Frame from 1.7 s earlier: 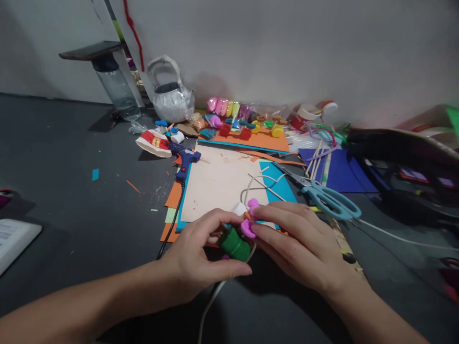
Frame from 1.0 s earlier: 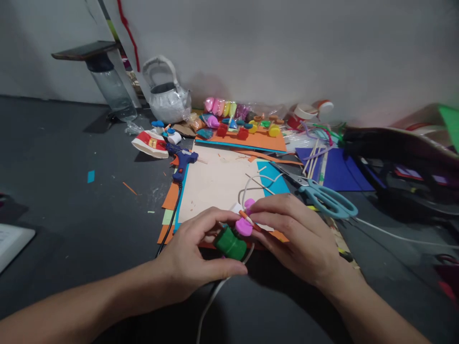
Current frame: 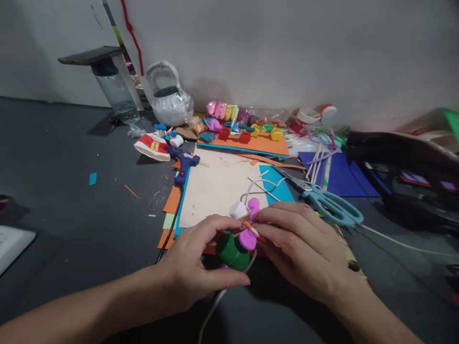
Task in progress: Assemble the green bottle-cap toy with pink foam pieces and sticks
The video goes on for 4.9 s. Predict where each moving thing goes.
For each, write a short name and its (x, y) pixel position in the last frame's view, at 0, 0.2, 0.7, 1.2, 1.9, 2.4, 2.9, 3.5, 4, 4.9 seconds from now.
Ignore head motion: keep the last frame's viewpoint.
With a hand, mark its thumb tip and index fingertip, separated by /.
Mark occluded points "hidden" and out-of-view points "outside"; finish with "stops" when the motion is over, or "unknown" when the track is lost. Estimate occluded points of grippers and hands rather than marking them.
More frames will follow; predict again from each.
green bottle-cap toy with pink pieces and sticks: (240, 238) (238, 232) (245, 222) (243, 227) (243, 228) (244, 230) (245, 229) (245, 229) (245, 228) (244, 234)
left hand: (248, 282)/(243, 228) (240, 266)/(238, 219) (227, 257)/(248, 234) (230, 255)/(243, 229) (234, 259)/(243, 236) (235, 257)/(246, 236) (235, 258)/(247, 238) (237, 258)/(247, 238) (237, 257)/(247, 238) (234, 255)/(247, 233)

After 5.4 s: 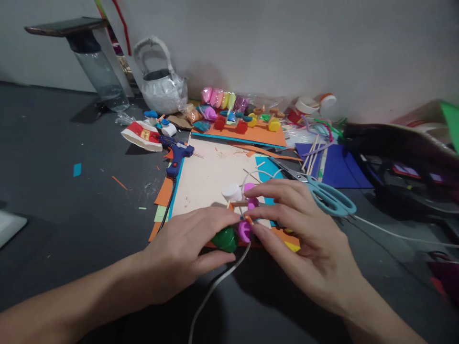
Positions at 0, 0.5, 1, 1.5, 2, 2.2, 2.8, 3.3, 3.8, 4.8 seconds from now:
green bottle-cap toy with pink pieces and sticks: (236, 226) (234, 229) (234, 229) (228, 218) (226, 218) (227, 218) (229, 220) (234, 223) (238, 223) (216, 211)
left hand: (230, 249)/(241, 221) (241, 263)/(244, 218) (241, 262)/(245, 216) (240, 253)/(234, 201) (241, 251)/(233, 201) (240, 252)/(234, 205) (237, 251)/(236, 207) (230, 247)/(240, 217) (229, 249)/(242, 223) (238, 245)/(223, 200)
right hand: (257, 224)/(248, 219) (254, 228)/(248, 214) (251, 225)/(248, 217) (257, 224)/(247, 217) (253, 226)/(243, 213) (257, 228)/(244, 216) (257, 227)/(241, 218) (249, 221)/(243, 213) (252, 220)/(244, 222) (283, 198)/(276, 199)

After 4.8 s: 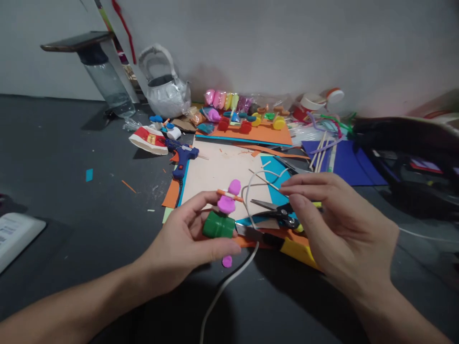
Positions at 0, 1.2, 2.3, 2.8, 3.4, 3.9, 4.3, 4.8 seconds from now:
green bottle-cap toy with pink pieces and sticks: (224, 212) (214, 201) (222, 209) (222, 209) (221, 206) stops
yellow utility knife: (288, 247) hidden (289, 223) (291, 223) stops
left hand: (247, 246)/(230, 201) (235, 235)/(218, 186) (233, 239)/(229, 195) (231, 240)/(226, 193) (230, 237)/(226, 191) (225, 233)/(223, 188) (227, 233)/(224, 187) (226, 230)/(229, 185)

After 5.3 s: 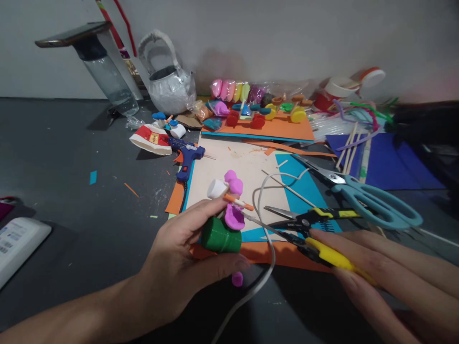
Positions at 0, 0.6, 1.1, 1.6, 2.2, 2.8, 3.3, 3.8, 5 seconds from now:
left hand: (237, 255)/(236, 206) (234, 253)/(230, 200) (237, 253)/(233, 202) (240, 246)/(242, 211) (241, 243)/(251, 214) (225, 224)/(250, 215) (221, 222)/(250, 223) (229, 230)/(252, 220) (226, 260)/(225, 202)

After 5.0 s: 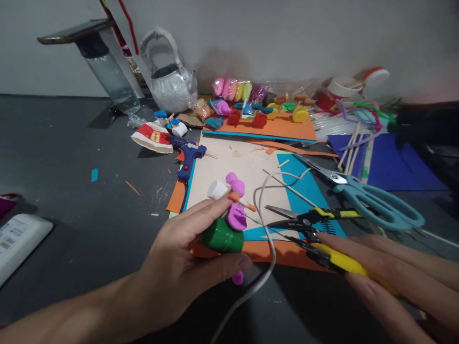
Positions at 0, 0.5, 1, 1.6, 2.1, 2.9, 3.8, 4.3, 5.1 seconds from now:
green bottle-cap toy with pink pieces and sticks: (228, 220) (229, 220) (228, 218) (235, 240) (241, 254) (244, 256) (244, 251) (239, 249) (240, 254)
yellow utility knife: hidden hidden (340, 226) (314, 255) (362, 296) stops
left hand: (227, 258)/(227, 200) (231, 259)/(225, 198) (237, 256)/(229, 206) (259, 305)/(239, 229) (251, 311)/(244, 238) (253, 308)/(260, 243) (251, 300)/(258, 239) (260, 304)/(247, 230) (260, 317)/(253, 237)

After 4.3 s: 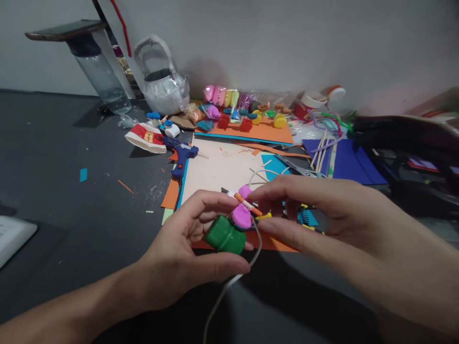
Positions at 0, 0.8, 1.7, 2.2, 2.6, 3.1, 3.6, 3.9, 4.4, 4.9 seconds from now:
green bottle-cap toy with pink pieces and sticks: (232, 224) (233, 227) (233, 226) (232, 227) (230, 219) (226, 218) (225, 217) (226, 216) (220, 223) (231, 233)
left hand: (249, 263)/(238, 209) (249, 270)/(243, 212) (249, 274)/(230, 206) (248, 273)/(229, 201) (251, 258)/(232, 205) (248, 252)/(229, 209) (247, 252)/(230, 204) (239, 258)/(225, 210) (241, 249)/(228, 211) (250, 256)/(235, 215)
right hand: (252, 217)/(248, 210) (255, 219)/(254, 228) (262, 222)/(246, 204) (265, 224)/(241, 218) (252, 240)/(251, 204) (246, 222)/(244, 229) (240, 225)/(240, 230) (266, 211)/(249, 194) (242, 241)/(231, 216) (248, 227)/(251, 240)

